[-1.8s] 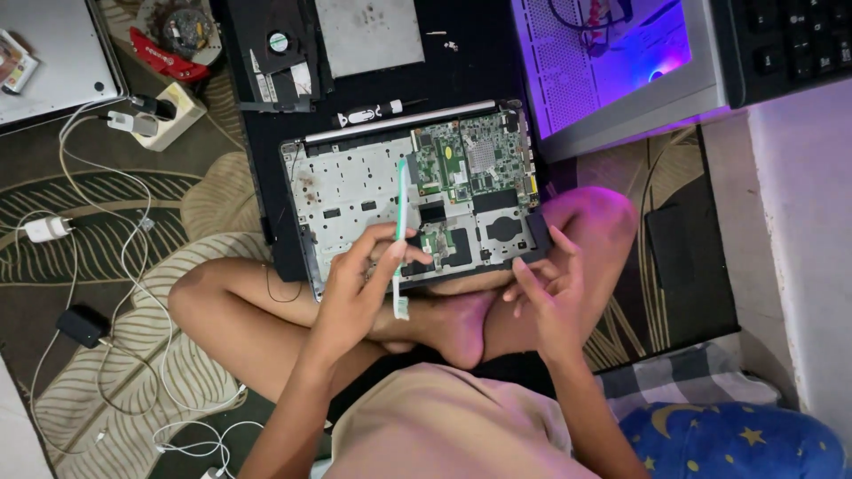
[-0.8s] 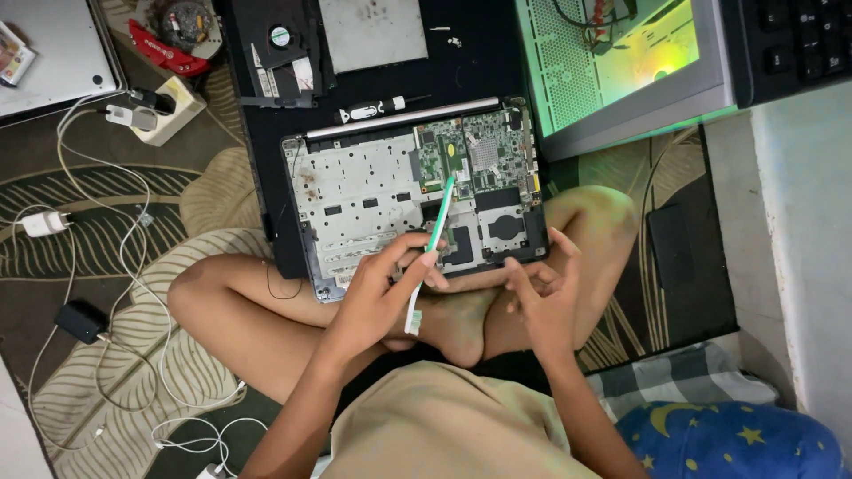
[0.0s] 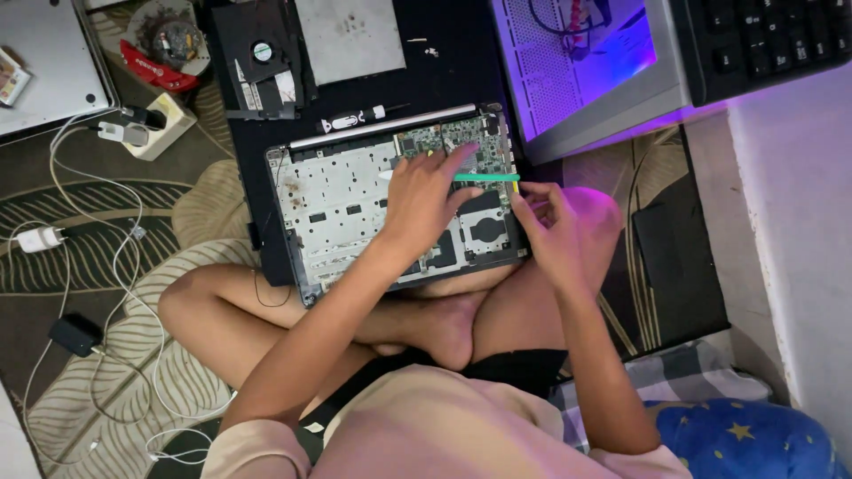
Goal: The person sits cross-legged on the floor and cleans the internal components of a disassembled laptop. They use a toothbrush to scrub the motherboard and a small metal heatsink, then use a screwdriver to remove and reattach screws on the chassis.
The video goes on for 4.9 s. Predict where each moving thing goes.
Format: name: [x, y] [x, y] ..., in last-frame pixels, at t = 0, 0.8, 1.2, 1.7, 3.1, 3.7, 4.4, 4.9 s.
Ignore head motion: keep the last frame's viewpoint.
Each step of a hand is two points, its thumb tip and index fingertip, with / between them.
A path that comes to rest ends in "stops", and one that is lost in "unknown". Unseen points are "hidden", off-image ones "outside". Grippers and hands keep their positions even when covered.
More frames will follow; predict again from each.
green and white toothbrush: [455, 177] [458, 171] [407, 187] [303, 224] [276, 204] stops
black and white screwdriver: [355, 118] [355, 118] [355, 118] [355, 118] [454, 19] [448, 21] [459, 63] [463, 90]
left hand: [481, 191]/[472, 149] [480, 191]/[470, 147] [448, 196]/[446, 172] [344, 228]/[360, 205] [354, 227]/[354, 189] [353, 228]/[353, 192] [370, 171]/[348, 124] [394, 165]/[395, 148]
right hand: [513, 202]/[521, 187] [520, 194]/[524, 188] [514, 200]/[522, 197] [442, 147]/[439, 135] [438, 33]/outside [429, 36]/outside [433, 83]/[488, 3] [438, 116]/[492, 28]

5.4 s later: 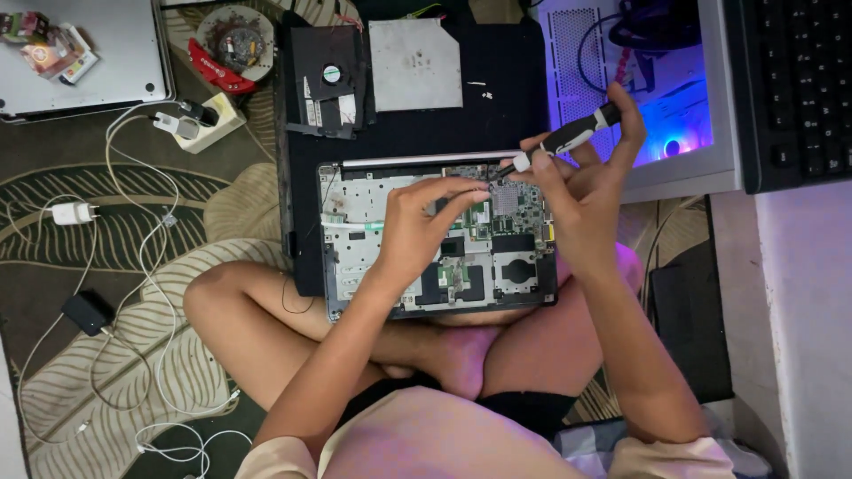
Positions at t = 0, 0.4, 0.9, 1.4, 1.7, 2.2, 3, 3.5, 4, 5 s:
black and white screwdriver: [559, 140] [555, 153] [558, 162] [574, 160] [600, 225] [604, 247] [615, 256] [584, 297] [573, 317] [600, 244]
left hand: [478, 200]/[483, 188] [480, 203]/[476, 189] [479, 199]/[478, 182] [476, 179]/[478, 166] [497, 112]/[499, 108] [495, 104]/[501, 94] [503, 279]/[514, 257] [479, 299]/[490, 287] [480, 303]/[492, 295] [558, 271]/[556, 220]
right hand: [537, 161]/[617, 93] [530, 175]/[614, 112] [531, 173]/[619, 130] [548, 170]/[628, 129] [578, 231]/[652, 195] [585, 257]/[651, 223] [587, 259]/[691, 232] [552, 294]/[661, 276] [536, 308]/[638, 314] [580, 252]/[638, 228]

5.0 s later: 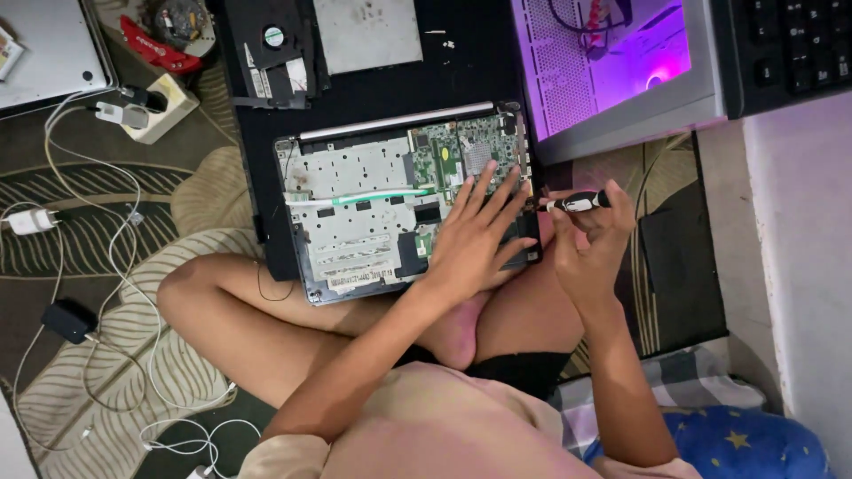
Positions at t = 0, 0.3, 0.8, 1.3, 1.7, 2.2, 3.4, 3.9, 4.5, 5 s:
green and white toothbrush: [359, 197] [359, 197] [359, 197] [359, 197] [359, 197] [359, 197] [359, 197] [337, 211] [513, 271] [525, 289]
black and white screwdriver: [576, 202] [571, 205] [563, 214] [569, 202] [565, 206] [565, 207] [561, 197] [300, 320] [416, 322] [459, 289]
left hand: [536, 236]/[529, 181] [535, 236]/[529, 182] [537, 237]/[529, 183] [537, 236]/[530, 182] [537, 236]/[529, 183] [536, 235]/[530, 182] [535, 249]/[529, 181] [302, 310]/[328, 293] [442, 327]/[444, 315] [495, 273]/[488, 292]
right hand: [558, 213]/[616, 182] [557, 216]/[612, 186] [534, 213]/[589, 193] [541, 213]/[593, 175] [552, 210]/[564, 200] [533, 216]/[590, 189] [542, 220]/[615, 181] [378, 222]/[373, 199] [530, 295]/[522, 260] [544, 305]/[532, 275]

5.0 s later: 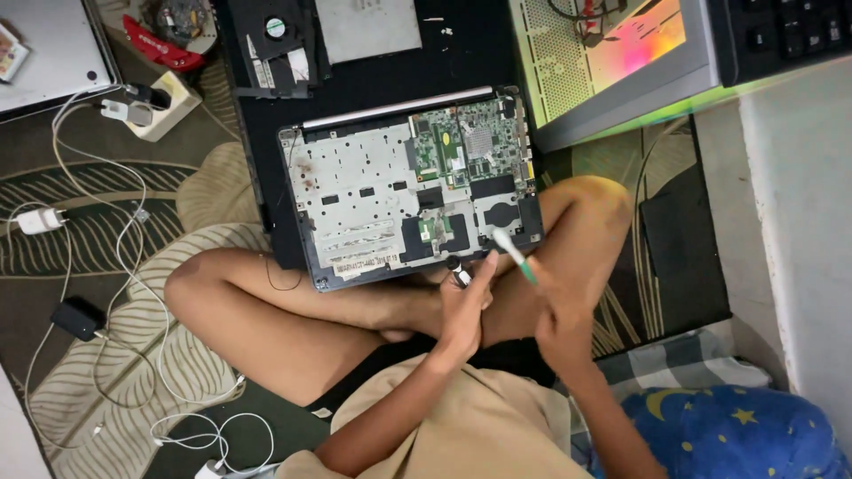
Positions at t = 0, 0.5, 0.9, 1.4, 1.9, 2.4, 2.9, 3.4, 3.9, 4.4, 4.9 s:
green and white toothbrush: [524, 267] [537, 242] [535, 258] [538, 261] [583, 228] [381, 106] [351, 105] stops
black and white screwdriver: [459, 273] [458, 269] [461, 270] [461, 269] [452, 281] [314, 317] [248, 342] [254, 325] [255, 320] [260, 308] [263, 299]
thin black plastic strip: [273, 93] [273, 93] [273, 93] [273, 93] [273, 93] [273, 93] [273, 93] [273, 93] [256, 44] [327, 249] [331, 290]
left hand: [495, 255]/[488, 274] [495, 245]/[484, 279] [500, 241]/[486, 274] [498, 245]/[488, 267] [481, 281]/[478, 285] [327, 301]/[336, 314] [243, 321]/[269, 322] [253, 306]/[264, 311] [255, 306]/[270, 311] [284, 299]/[291, 302] [291, 286]/[285, 300]
right hand: [544, 285]/[532, 256] [558, 281]/[539, 241] [558, 280]/[536, 252] [556, 308]/[553, 281] [580, 257]/[586, 224] [393, 108]/[391, 100] [355, 67]/[293, 59] [311, 58]/[290, 52] [335, 129]/[317, 120] [373, 311]/[336, 286] [338, 302]/[307, 293]

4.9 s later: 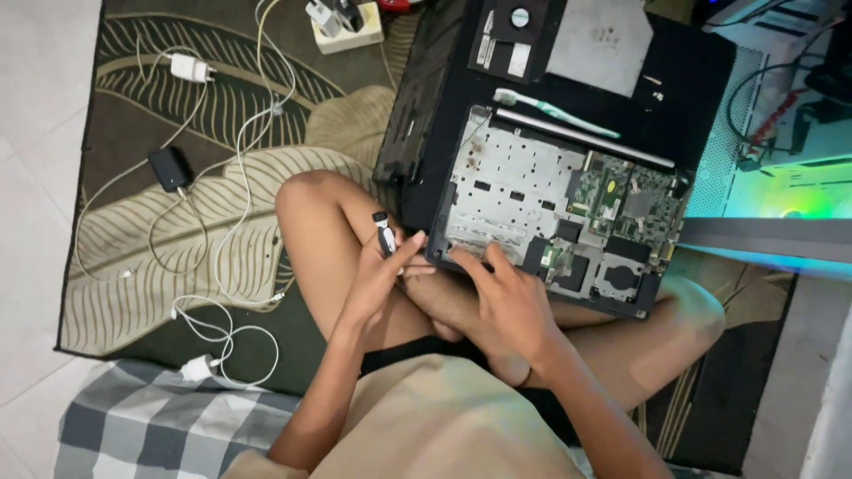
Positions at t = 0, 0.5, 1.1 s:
left hand: [417, 237]/[402, 246] [421, 233]/[398, 239] [435, 231]/[407, 238]
right hand: [476, 276]/[450, 253] [462, 282]/[447, 258] [493, 288]/[487, 264]

